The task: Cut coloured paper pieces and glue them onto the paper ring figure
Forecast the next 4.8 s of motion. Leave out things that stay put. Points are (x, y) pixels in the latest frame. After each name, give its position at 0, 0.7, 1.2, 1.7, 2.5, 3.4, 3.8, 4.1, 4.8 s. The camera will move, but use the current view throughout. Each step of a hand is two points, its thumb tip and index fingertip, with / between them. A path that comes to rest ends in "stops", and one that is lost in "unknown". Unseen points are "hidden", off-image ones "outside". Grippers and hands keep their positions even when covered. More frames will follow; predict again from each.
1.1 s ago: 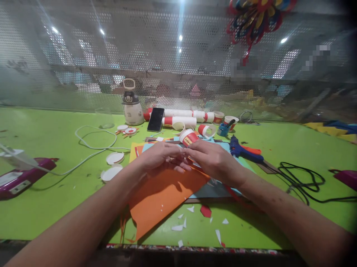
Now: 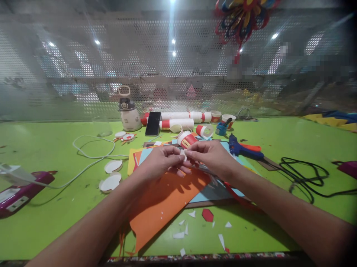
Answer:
left hand: (189, 157)/(185, 159) (189, 157)/(183, 159) (184, 156)/(183, 158) (183, 155)/(182, 157) (185, 160)/(188, 162) (182, 157)/(181, 158) (182, 154)/(181, 158) (181, 154)/(182, 158) (186, 158)/(185, 162)
right hand: (185, 154)/(187, 159) (187, 149)/(191, 152) (189, 146)/(194, 148) (186, 151)/(189, 147) (185, 155)/(186, 154) (188, 148)/(190, 150) (186, 157)/(186, 150) (186, 156)/(186, 150) (186, 154)/(190, 155)

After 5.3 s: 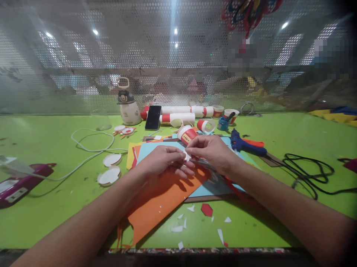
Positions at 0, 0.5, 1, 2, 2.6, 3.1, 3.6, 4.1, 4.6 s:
small white paper piece: (187, 156) (188, 158) (189, 156) (187, 152) (187, 150) (187, 146) (190, 150) (190, 149) (195, 152)
left hand: (189, 156)/(188, 161) (187, 158)/(186, 162) (187, 156)/(188, 160) (187, 152)/(188, 156) (186, 148)/(193, 152) (189, 150)/(188, 155) (194, 151)/(194, 156) (191, 149)/(195, 158) (198, 159)/(199, 166)
right hand: (186, 151)/(189, 153) (187, 153)/(189, 154) (188, 148)/(190, 148) (186, 145)/(188, 146) (186, 143)/(188, 144) (191, 135)/(189, 140) (191, 147)/(187, 146) (192, 145)/(190, 146) (196, 147)/(193, 148)

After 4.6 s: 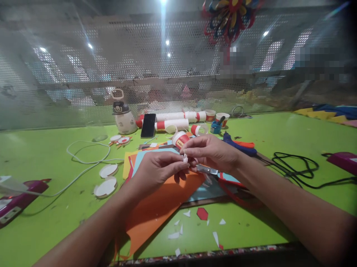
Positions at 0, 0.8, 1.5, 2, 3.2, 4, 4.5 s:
small white paper piece: (185, 158) (187, 162) (189, 165) (189, 165) (189, 163) (189, 157) (189, 163)
left hand: (189, 165)/(191, 171) (190, 168)/(189, 174) (191, 172)/(191, 179) (190, 171)/(187, 176) (186, 161)/(191, 169) (190, 165)/(193, 172) (189, 173)/(195, 175)
right hand: (185, 153)/(183, 155) (190, 156)/(187, 158) (191, 161)/(191, 163) (192, 159)/(190, 162) (190, 162)/(179, 146) (191, 152)/(191, 158) (193, 155)/(191, 164)

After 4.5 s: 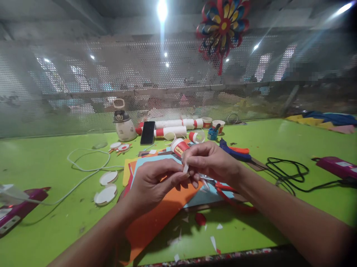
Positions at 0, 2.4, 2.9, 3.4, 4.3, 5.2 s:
small white paper piece: (186, 168) (167, 147) (166, 145) (172, 150) (175, 154) (175, 154)
scissors with red and yellow handles: (215, 182) (214, 180) (228, 179) (223, 175) (208, 174) (214, 173)
left hand: (186, 177)/(191, 180) (169, 151)/(170, 160) (167, 148)/(168, 154) (171, 153)/(175, 163) (175, 156)/(178, 166) (175, 157)/(179, 165)
right hand: (189, 161)/(188, 170) (236, 193)/(215, 178) (239, 189)/(227, 173) (232, 197)/(214, 187) (218, 192)/(202, 182) (211, 181)/(209, 186)

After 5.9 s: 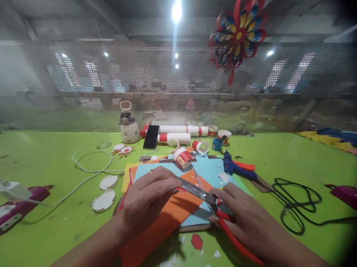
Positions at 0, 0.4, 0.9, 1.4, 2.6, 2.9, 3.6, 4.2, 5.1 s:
scissors with red and yellow handles: (213, 200) (210, 200) (209, 199) (206, 201) stops
left hand: (172, 189)/(186, 188) (172, 189)/(185, 188) (173, 187)/(184, 184) (176, 186)/(183, 186) (193, 187)/(187, 198) (194, 189)/(188, 199) (192, 188)/(186, 197) (188, 186)/(181, 194) (191, 188)/(189, 198)
right hand: (217, 215)/(212, 202) (223, 210)/(214, 204) (224, 209)/(218, 207) (218, 208)/(206, 201) (187, 182)/(188, 191) (188, 182)/(190, 192) (189, 178)/(187, 187) (196, 174)/(192, 191) (188, 187)/(189, 193)

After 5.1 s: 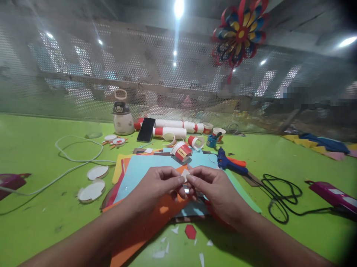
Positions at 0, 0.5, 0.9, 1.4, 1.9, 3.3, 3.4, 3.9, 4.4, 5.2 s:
small white paper piece: (185, 175) (186, 176) (187, 184) (194, 166) (193, 166) (194, 170) (193, 170) (196, 170) (201, 169) (188, 184)
white round paper cup base: (91, 191) (91, 191) (91, 191) (91, 191) (91, 191) (103, 176) (117, 175) (165, 166) (194, 177) (190, 188)
left hand: (189, 177)/(186, 187) (189, 179)/(187, 188) (192, 188)/(188, 194) (160, 151)/(155, 155) unknown
right hand: (186, 175)/(186, 182) (192, 176)/(187, 179) (187, 179)/(189, 183) (193, 168)/(198, 171) (193, 167)/(196, 172) (194, 166)/(196, 171) (193, 167)/(195, 172) (196, 166)/(199, 173) (203, 162)/(205, 168) (191, 179)/(188, 185)

